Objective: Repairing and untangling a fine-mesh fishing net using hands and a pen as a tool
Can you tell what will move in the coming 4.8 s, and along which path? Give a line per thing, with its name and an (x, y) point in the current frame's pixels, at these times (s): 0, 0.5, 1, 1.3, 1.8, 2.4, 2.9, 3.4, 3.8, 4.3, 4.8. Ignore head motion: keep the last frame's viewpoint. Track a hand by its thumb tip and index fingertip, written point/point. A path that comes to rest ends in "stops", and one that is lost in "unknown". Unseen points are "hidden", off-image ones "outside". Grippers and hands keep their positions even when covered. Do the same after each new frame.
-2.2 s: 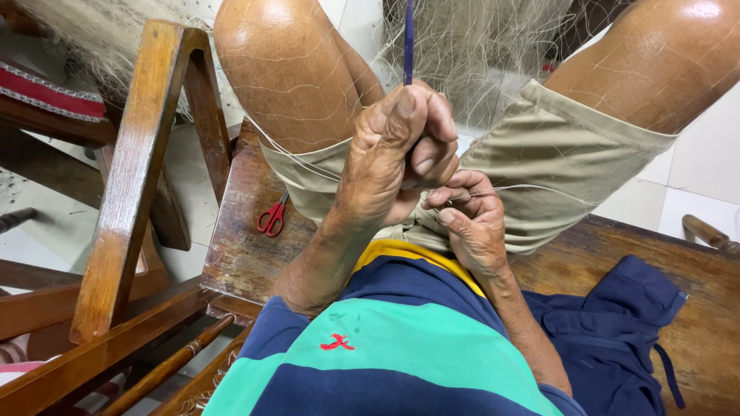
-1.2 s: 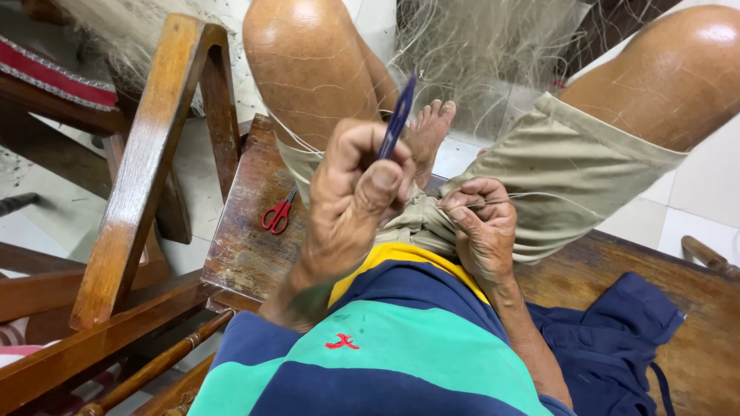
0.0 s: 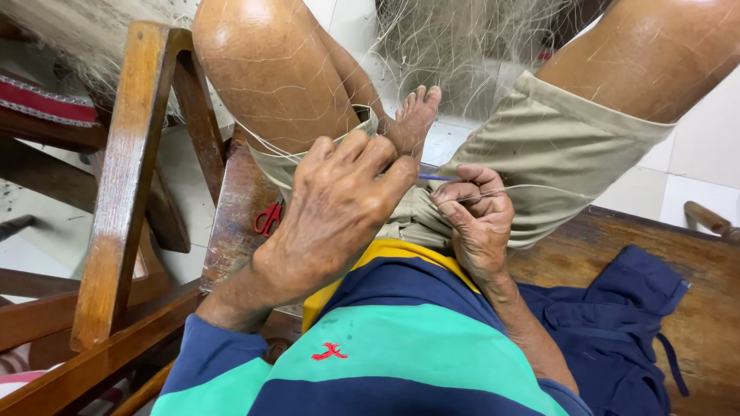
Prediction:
purple pen-like netting needle: (423, 176) (421, 179) (403, 186) (418, 205) (420, 216) (394, 215) (339, 197) (330, 198) (344, 193) (342, 183) (335, 180)
fine-mesh fishing net: (468, 60) (469, 54) (464, 58) (463, 59) (460, 60) (455, 57) stops
left hand: (392, 170)/(399, 172) (395, 176)/(406, 169) (404, 199)/(409, 188) (424, 219)/(419, 195) (413, 217)/(411, 208) (395, 216)/(402, 214) (358, 200)/(361, 196) (355, 203)/(357, 201) (369, 200)/(371, 202) (371, 190)/(373, 191) (366, 188)/(362, 196)
right hand: (443, 201)/(464, 172) (431, 205)/(448, 173) (433, 202)/(452, 173) (439, 207)/(457, 178) (433, 207)/(455, 177) (432, 207)/(448, 177) (436, 196)/(443, 167) (423, 186)/(422, 162) (424, 183)/(418, 178) (421, 185)/(418, 177) (423, 185)/(417, 190)

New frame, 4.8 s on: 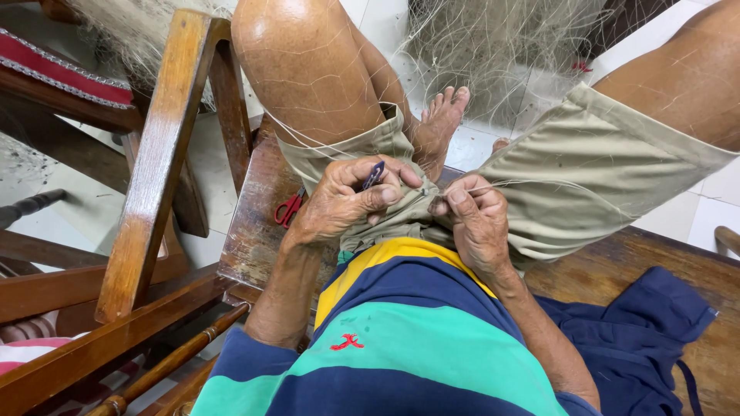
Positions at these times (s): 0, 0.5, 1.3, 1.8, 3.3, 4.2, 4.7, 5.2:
purple pen-like netting needle: (370, 178) (361, 177) (365, 185) (365, 187) (377, 187) (375, 195) (311, 133) (261, 115)
fine-mesh fishing net: (497, 64) (490, 61) (488, 62) (490, 62) (497, 55) (492, 54) (498, 51) (521, 54)
left hand: (400, 189)/(395, 196) (398, 188)/(395, 192) (399, 194)/(394, 200) (402, 198)/(397, 203) (405, 200)/(401, 204) (400, 208)/(396, 211) (353, 156)/(356, 162) (331, 127)/(344, 133)
right hand: (454, 190)/(446, 194) (447, 215)/(440, 217) (455, 181)/(453, 190) (457, 179)/(450, 190) (474, 174)/(480, 186) (472, 171)/(492, 156) (504, 158)/(536, 132) (504, 158)/(542, 134)

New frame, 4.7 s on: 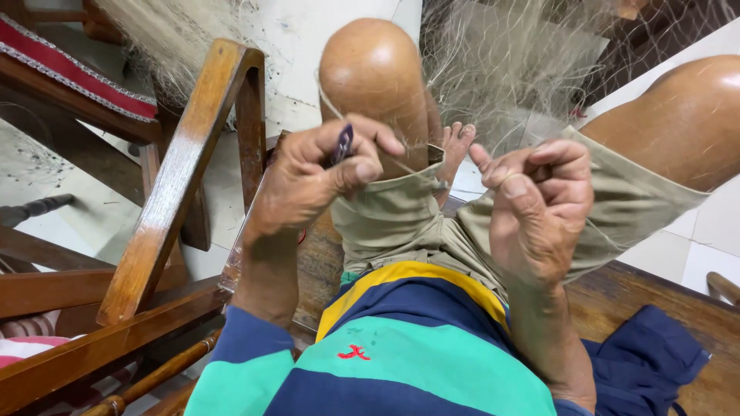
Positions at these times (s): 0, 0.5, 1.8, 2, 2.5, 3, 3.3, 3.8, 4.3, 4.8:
purple pen-like netting needle: (342, 146) (307, 125) (368, 233) (396, 231) (407, 228) (386, 219) (375, 206) (371, 200) (368, 196) (380, 211)
fine-mesh fishing net: (509, 88) (530, 90) (519, 83) (515, 83) (507, 82) (506, 80) (500, 77) (501, 75) (505, 73) (508, 73)
left hand: (378, 169)/(379, 174) (366, 139)/(375, 146) (417, 235)/(414, 235) (441, 230)/(440, 229) (445, 226)/(442, 224) (428, 218)/(429, 219) (422, 202)/(422, 207) (418, 202)/(418, 205) (414, 201)/(414, 205) (428, 212)/(426, 213)
right hand: (511, 179)/(539, 159) (512, 177)/(545, 159) (475, 189)/(506, 182) (469, 194)/(501, 184) (464, 200)/(494, 183) (467, 208)/(491, 180) (460, 212)/(485, 183) (453, 207)/(478, 185) (466, 213)/(471, 195) (442, 208)/(444, 203)

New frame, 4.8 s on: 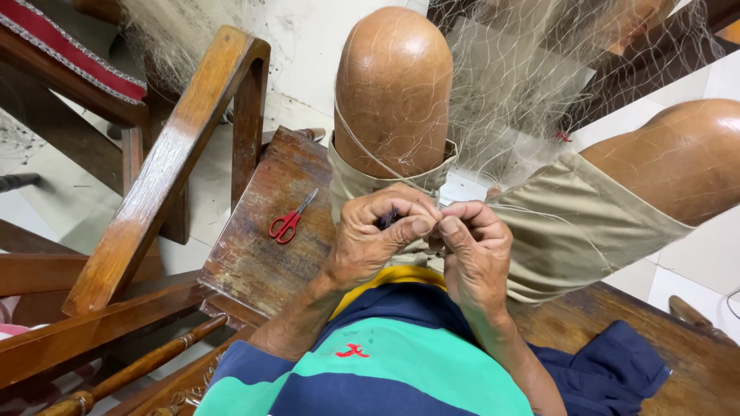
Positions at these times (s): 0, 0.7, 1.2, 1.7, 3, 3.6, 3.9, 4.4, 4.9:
purple pen-like netting needle: (387, 217) (402, 229) (402, 233) (403, 232) (410, 224) (366, 202) (296, 173) (301, 183) (297, 208)
left hand: (436, 222)/(432, 222) (441, 234)/(437, 231) (436, 242)/(432, 241) (435, 240)/(431, 241) (394, 221)/(406, 220) (365, 214)/(376, 203) (291, 173)/(292, 158) (286, 179)/(300, 178) (280, 208)/(295, 193)
right hand: (444, 219)/(444, 214) (449, 228)/(451, 231) (450, 233)/(453, 234) (446, 233)/(450, 233) (462, 227)/(459, 230) (464, 234)/(467, 234) (467, 240)/(468, 235) (492, 236)/(492, 236) (495, 241)/(495, 240)

